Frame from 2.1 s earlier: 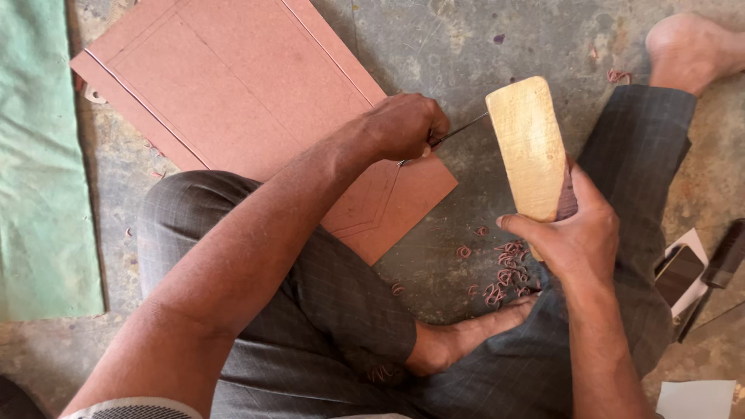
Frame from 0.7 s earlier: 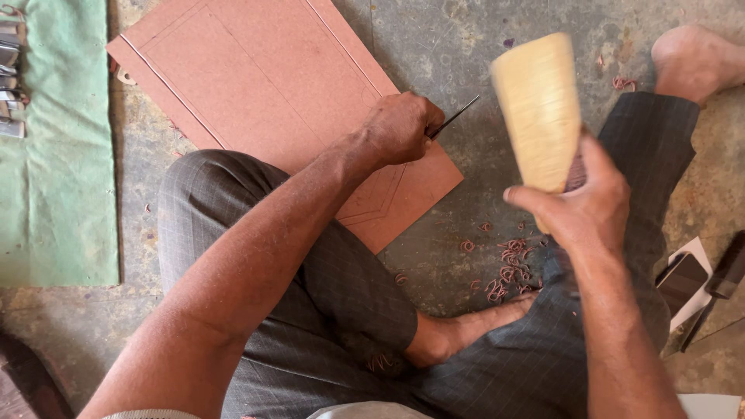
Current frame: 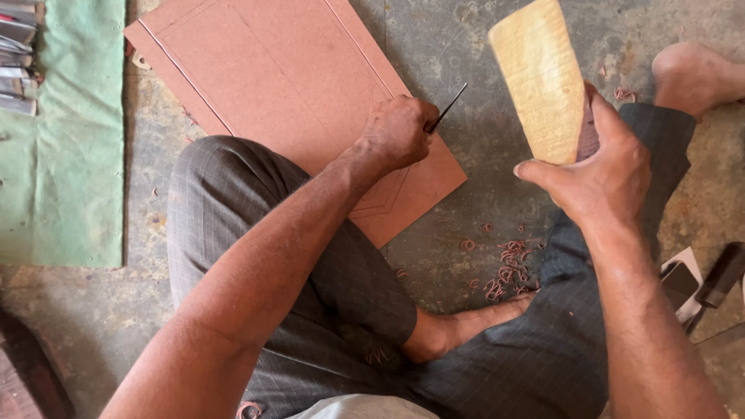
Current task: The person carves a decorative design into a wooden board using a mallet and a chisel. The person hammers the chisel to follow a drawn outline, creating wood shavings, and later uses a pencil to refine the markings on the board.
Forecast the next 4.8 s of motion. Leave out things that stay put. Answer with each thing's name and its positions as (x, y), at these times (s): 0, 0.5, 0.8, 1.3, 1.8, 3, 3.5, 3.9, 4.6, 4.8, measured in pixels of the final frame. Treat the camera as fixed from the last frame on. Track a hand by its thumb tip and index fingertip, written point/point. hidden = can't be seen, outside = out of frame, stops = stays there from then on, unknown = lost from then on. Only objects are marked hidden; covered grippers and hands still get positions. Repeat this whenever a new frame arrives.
two-tone wooden mallet: (552, 116) (530, 96) (522, 88) (501, 72) (479, 73) (542, 148) (540, 167) (566, 182) stops
thin metal chisel: (440, 118) (428, 113) (425, 109) (413, 107) (402, 114) (460, 220) (479, 216) (458, 174) (215, 22) (210, 35)
reddish-brown board with drawn outline: (291, 93) (291, 93) (291, 93) (291, 93) (291, 93) (291, 93) (291, 93) (291, 93) (338, 106) (335, 110)
left hand: (424, 137)/(420, 136) (414, 132)/(414, 132) (413, 130)/(412, 131) (407, 126)/(406, 128) (405, 133)/(402, 133) (457, 232)/(452, 230) (477, 228)/(462, 230) (457, 185)/(453, 178) (212, 15)/(208, 20) (209, 26)/(204, 30)
right hand: (517, 165)/(572, 85) (513, 144)/(564, 47) (503, 137)/(553, 39) (500, 117)/(528, 21) (481, 115)/(489, 19) (509, 178)/(540, 133) (509, 181)/(549, 170) (469, 226)/(504, 198) (430, 253)/(452, 211) (442, 252)/(452, 213)

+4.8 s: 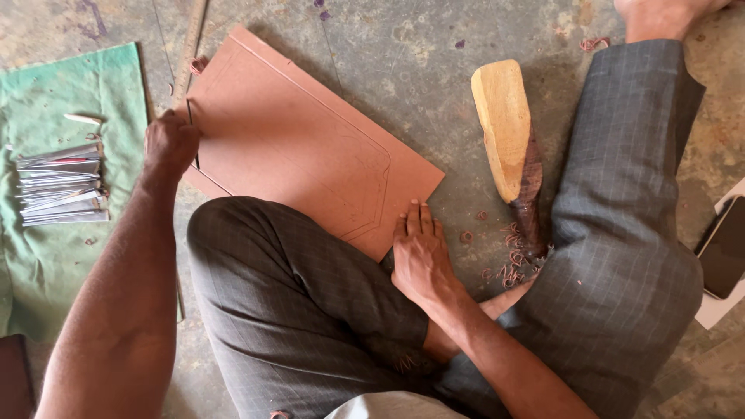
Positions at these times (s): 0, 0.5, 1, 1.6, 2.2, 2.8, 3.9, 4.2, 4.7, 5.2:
two-tone wooden mallet: (510, 151) (510, 151) (510, 151) (510, 151) (510, 151) (510, 151) (510, 151) (510, 151) (454, 99) (455, 125)
thin metal chisel: (193, 134) hidden hidden hidden hidden hidden hidden (335, 239) (391, 224) (290, 164)
reddish-brown board with drawn outline: (305, 157) (320, 198) (332, 216) (340, 205) (362, 194) (325, 232) (325, 186) (282, 208) stops
steel ruler: (191, 44) (168, 151) (152, 230) (158, 243) (138, 295) (119, 344) stops
left hand: (190, 128)/(190, 131) (195, 229)/(193, 232) (214, 341)/(229, 333) (188, 282)/(187, 269) (184, 237)/(168, 243) (216, 284)/(218, 284) (292, 202)/(283, 204) (341, 258)/(326, 234) (377, 241)/(380, 233) (317, 166)/(307, 165)
right hand: (408, 251)/(408, 213) (445, 225)/(439, 199) (443, 192)/(434, 165) (435, 189)/(431, 156) (423, 198)/(440, 169) (436, 172)/(462, 141) (421, 184)/(438, 156) (439, 189)/(474, 148) (435, 143)/(502, 98) (433, 154)/(477, 134)

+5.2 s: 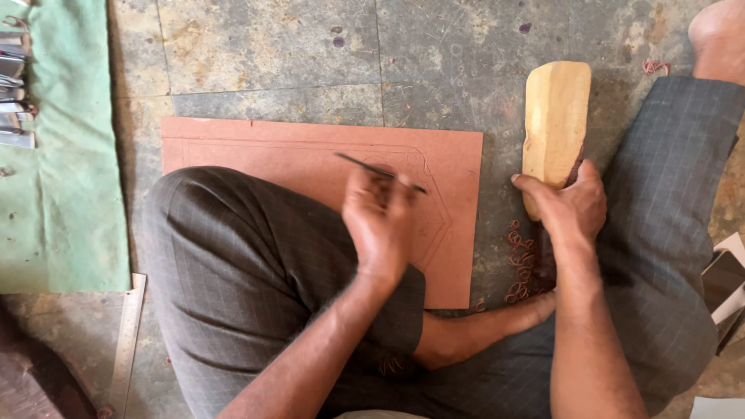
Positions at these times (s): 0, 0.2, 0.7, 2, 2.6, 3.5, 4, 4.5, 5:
two-tone wooden mallet: (554, 157) (556, 150) (519, 98) (438, 112) (422, 124) (392, 121) (392, 103) (396, 89) hidden
thin metal chisel: (382, 172) (362, 175) (376, 182) hidden hidden (387, 190) (387, 174) (392, 159) (394, 148)
left hand: (414, 181)/(404, 178) (384, 165)/(374, 170) (391, 166)/(384, 176) (404, 183)/(387, 180) (404, 180)/(387, 180) (394, 171)/(388, 172) (391, 162)/(393, 159) (399, 155)/(393, 157) (405, 154)/(394, 154)
right hand: (517, 180)/(567, 169) (533, 171)/(552, 157) (504, 164)/(551, 95) (417, 131)/(378, 137) (407, 142)/(367, 143) (393, 127)/(366, 119) (408, 103)/(379, 98) (446, 107)/(405, 61) (468, 90)/(431, 32)

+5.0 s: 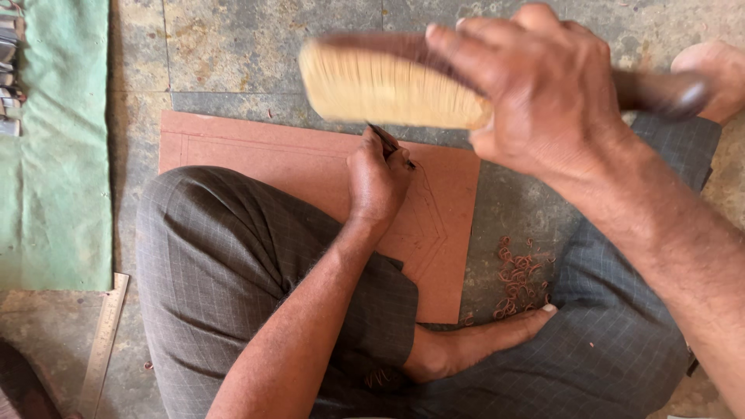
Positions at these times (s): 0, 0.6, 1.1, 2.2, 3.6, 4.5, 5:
two-tone wooden mallet: (460, 84) (492, 78) (520, 62) (550, 110) (562, 221) (542, 219) (562, 205)
thin metal chisel: (390, 144) (403, 136) (413, 122) (436, 130) (461, 148) (459, 168) (461, 149)
left hand: (401, 151)/(390, 151) (411, 145)/(400, 138) (418, 142)/(410, 131) (435, 150)/(430, 141) (449, 147)/(457, 148) (429, 162)/(441, 171) (427, 153)/(438, 160)
right hand: (470, 86)/(435, 24) (503, 107)/(491, 24) (507, 114)/(531, 4) (531, 166)/(582, 83) (542, 235)/(545, 220) (496, 253)/(547, 218) (512, 239)/(577, 188)

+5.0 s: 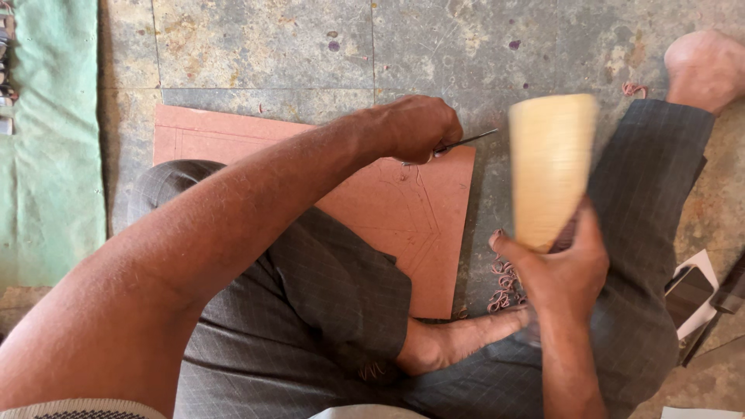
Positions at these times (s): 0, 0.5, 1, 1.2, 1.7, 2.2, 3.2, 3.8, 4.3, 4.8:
two-tone wooden mallet: (549, 198) (550, 171) (554, 130) (547, 120) (523, 106) (505, 88) (461, 74) (444, 85) (424, 88) (383, 104)
thin metal chisel: (454, 144) (445, 130) (436, 124) (436, 123) (422, 118) (412, 115) (391, 122) (379, 136) (374, 145) (371, 160)
left hand: (421, 148)/(432, 154) (417, 140)/(426, 144) (411, 141)/(420, 139) (411, 141)/(418, 139) (403, 139)/(409, 137) (395, 142)/(402, 138) (391, 143)/(393, 139) (390, 148)/(384, 142) (386, 149)/(382, 156) (385, 150)/(383, 150)
right hand: (501, 231)/(565, 182) (505, 206)/(569, 152) (511, 181)/(574, 101) (513, 180)/(559, 97) (504, 170)/(543, 73) (504, 153)/(523, 50) (458, 119)/(473, 7) (464, 108)/(417, 47) (432, 94)/(389, 35) (405, 121)/(358, 72)

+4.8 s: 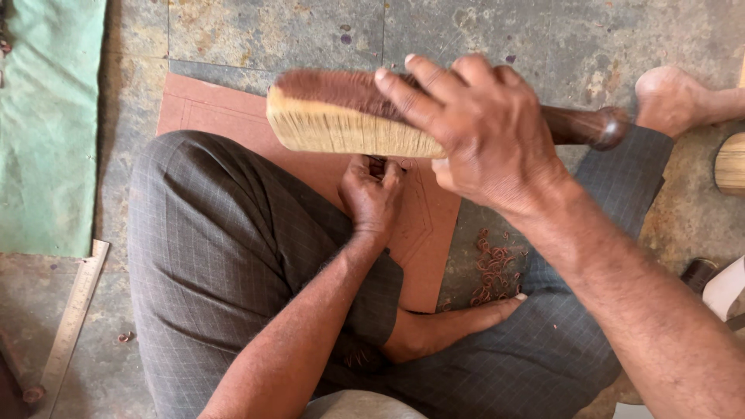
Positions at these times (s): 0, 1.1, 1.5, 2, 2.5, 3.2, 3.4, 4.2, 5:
two-tone wooden mallet: (407, 116) (590, 250) (560, 204) (539, 150) (520, 119) (535, 103) (534, 118) (555, 148) (554, 186)
thin metal chisel: (377, 166) (445, 182) (417, 125) (418, 128) (427, 132) (431, 130) (433, 134) (445, 143) (455, 155)
left hand: (393, 158)/(390, 158) (446, 172)/(447, 162) (425, 143)/(419, 132) (425, 144)/(420, 133) (428, 145)/(425, 137) (429, 150)/(426, 144) (431, 150)/(428, 146) (435, 161)/(431, 157) (438, 167)/(440, 163)
right hand: (426, 135)/(389, 83) (543, 271)/(580, 231) (519, 242)/(560, 180) (502, 206)/(554, 124) (498, 171)/(549, 75) (522, 159)/(553, 67) (523, 172)/(552, 80) (530, 203)/(572, 113) (517, 231)/(572, 166)

